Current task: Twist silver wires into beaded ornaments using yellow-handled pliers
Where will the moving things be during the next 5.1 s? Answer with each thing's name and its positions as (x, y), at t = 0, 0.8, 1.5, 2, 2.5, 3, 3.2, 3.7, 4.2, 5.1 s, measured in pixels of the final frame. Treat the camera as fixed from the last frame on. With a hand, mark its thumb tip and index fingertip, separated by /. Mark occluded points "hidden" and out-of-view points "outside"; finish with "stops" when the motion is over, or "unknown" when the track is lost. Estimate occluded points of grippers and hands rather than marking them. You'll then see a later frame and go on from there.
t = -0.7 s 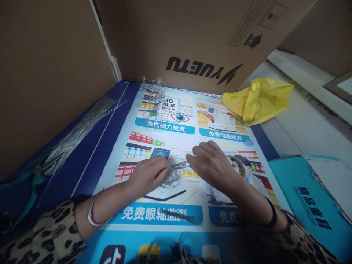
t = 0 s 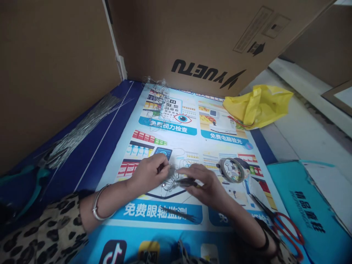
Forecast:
needle-nose pliers: (188, 183) (192, 197) (183, 167) stops
left hand: (166, 166)/(166, 170) (163, 172)/(163, 176) (164, 176)/(167, 181) stops
right hand: (186, 181)/(179, 173) (191, 187)/(184, 182) (190, 160)/(193, 166) (190, 159)/(191, 166) (189, 160)/(190, 166) (188, 162)/(190, 166) (187, 162)/(190, 166) (188, 161)/(189, 166) (189, 159)/(191, 165) (191, 160)/(192, 166)

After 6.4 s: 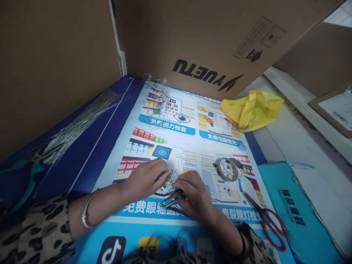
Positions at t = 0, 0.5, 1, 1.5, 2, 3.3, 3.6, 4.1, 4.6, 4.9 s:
needle-nose pliers: (177, 197) (174, 200) (176, 198) (177, 197) (184, 183) (183, 175) stops
left hand: (167, 172)/(166, 176) (166, 172)/(164, 176) (163, 172)/(163, 177) (166, 169)/(170, 169) (167, 171)/(170, 171) (166, 175)/(170, 175) stops
right hand: (177, 194)/(172, 188) (175, 196)/(171, 191) (176, 194)/(172, 189) (177, 195)/(173, 191) (189, 181)/(183, 176) (193, 174)/(194, 179) stops

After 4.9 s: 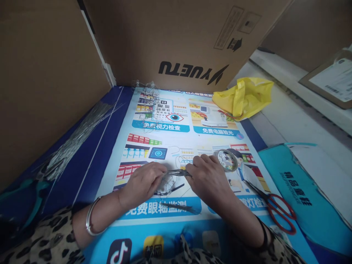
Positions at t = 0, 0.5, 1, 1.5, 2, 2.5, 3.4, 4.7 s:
silver wire ornament: (166, 184) (166, 184) (166, 185) (166, 185) (164, 184) (162, 183) (162, 184) (165, 177)
left hand: (161, 175)/(165, 176) (160, 177)/(164, 179) (160, 178)/(165, 180) (160, 179)/(166, 180) (159, 175)/(164, 177) (160, 171)/(162, 174) (160, 174)/(164, 177) (160, 165)/(158, 167)

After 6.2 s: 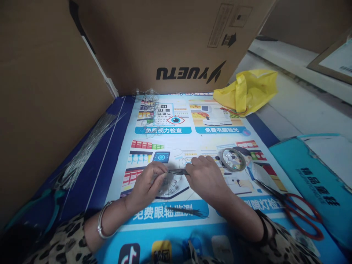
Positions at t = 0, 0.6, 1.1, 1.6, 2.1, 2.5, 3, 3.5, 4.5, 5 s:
needle-nose pliers: (182, 172) (182, 171) (182, 170) (200, 160) (190, 150) (189, 151) (193, 155) (197, 165) (195, 169) (194, 170)
left hand: (163, 175)/(163, 177) (163, 175)/(163, 177) (163, 175)/(164, 176) (162, 170)/(161, 172) (163, 170)/(163, 171) (164, 173)/(165, 174) (164, 175)/(167, 174) (165, 178)/(167, 177) (164, 170)/(166, 166) (166, 170)/(170, 169)
right hand: (189, 172)/(190, 174) (190, 171)/(190, 173) (190, 170)/(190, 171) (200, 161)/(206, 160) (198, 151)/(197, 152) (198, 152)/(196, 155) (200, 156)/(199, 159) (203, 166)/(202, 165) (200, 170)/(197, 167) (198, 171)/(196, 168)

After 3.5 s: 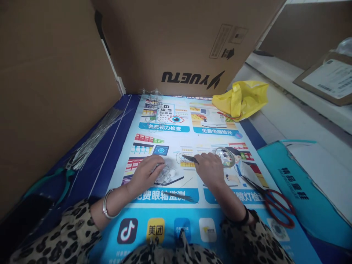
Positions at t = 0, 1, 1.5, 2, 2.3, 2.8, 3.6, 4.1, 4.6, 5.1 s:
left hand: (164, 165)/(166, 165) (163, 159)/(165, 157) (165, 159)/(168, 159) (165, 162)/(171, 158) (164, 162)/(170, 158) (164, 163)/(167, 161) (162, 160)/(163, 165) (165, 165)/(167, 163) stops

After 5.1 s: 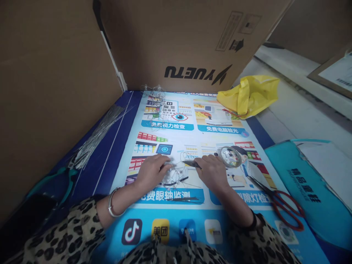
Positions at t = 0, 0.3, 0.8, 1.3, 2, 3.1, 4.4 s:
needle-nose pliers: (194, 164) (194, 163) (194, 163) (193, 164) (192, 157) (185, 157) (181, 161)
left hand: (171, 165)/(171, 161) (171, 166)/(173, 163) (171, 168)/(174, 164) (170, 167)/(174, 164) (175, 154)/(177, 157) (170, 144)/(166, 150) (171, 148)/(165, 154)
right hand: (198, 164)/(196, 162) (199, 165)/(196, 163) (199, 164)/(196, 163) (199, 165)/(196, 163) (198, 156)/(196, 156) (191, 154)/(188, 149) (187, 157)/(182, 154)

